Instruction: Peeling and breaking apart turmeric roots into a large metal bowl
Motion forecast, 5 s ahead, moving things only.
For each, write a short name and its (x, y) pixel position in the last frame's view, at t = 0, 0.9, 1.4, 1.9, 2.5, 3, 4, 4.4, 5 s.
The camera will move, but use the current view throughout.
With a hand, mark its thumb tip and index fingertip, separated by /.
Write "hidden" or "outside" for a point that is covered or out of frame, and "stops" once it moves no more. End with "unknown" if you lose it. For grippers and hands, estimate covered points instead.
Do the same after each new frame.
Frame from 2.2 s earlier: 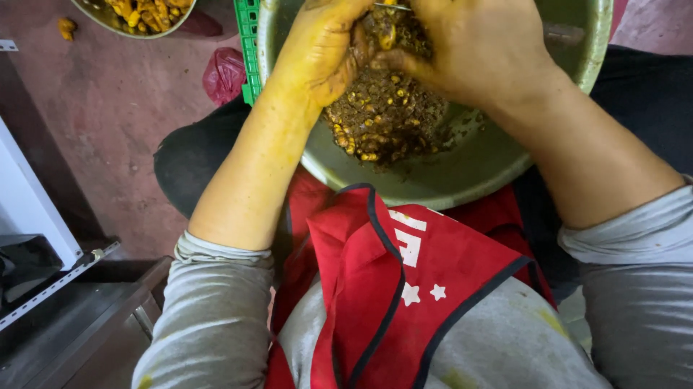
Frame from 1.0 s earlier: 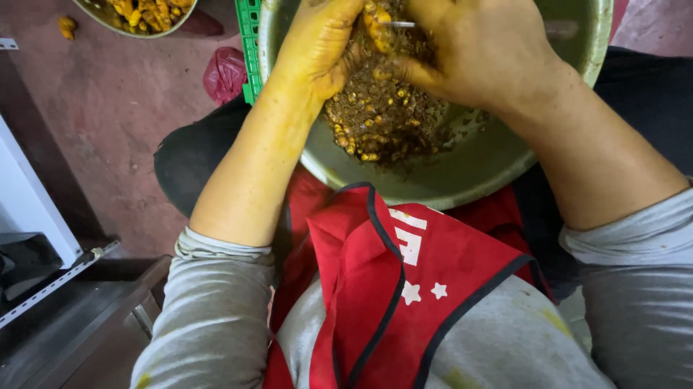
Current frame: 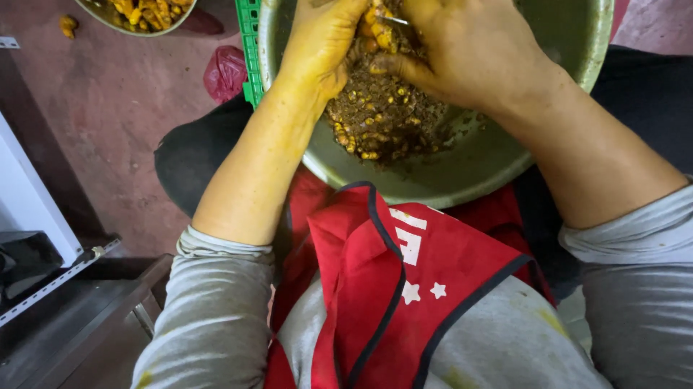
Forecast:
small knife with a brown handle: (396, 21) (399, 34) (402, 22) (397, 35) (404, 40) hidden hidden (397, 2) hidden
left hand: outside/(365, 3) outside/(369, 10) outside outside outside outside outside/(372, 3) outside outside/(345, 7)
right hand: (384, 63)/(407, 8) (380, 63)/(398, 25) (380, 79)/(398, 4) (382, 72)/(407, 27) (379, 79)/(410, 36) unknown

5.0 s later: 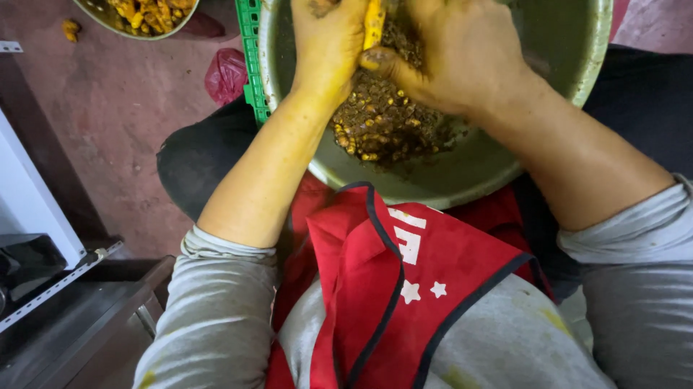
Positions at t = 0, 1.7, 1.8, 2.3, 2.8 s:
turmeric root: (374, 23) (387, 18) stops
left hand: outside/(344, 7) outside outside/(379, 1) outside outside/(370, 6)
right hand: (369, 58)/(415, 21) (383, 50)/(413, 8) (392, 48)/(413, 16) (384, 51)/(424, 13) (389, 44)/(417, 24)

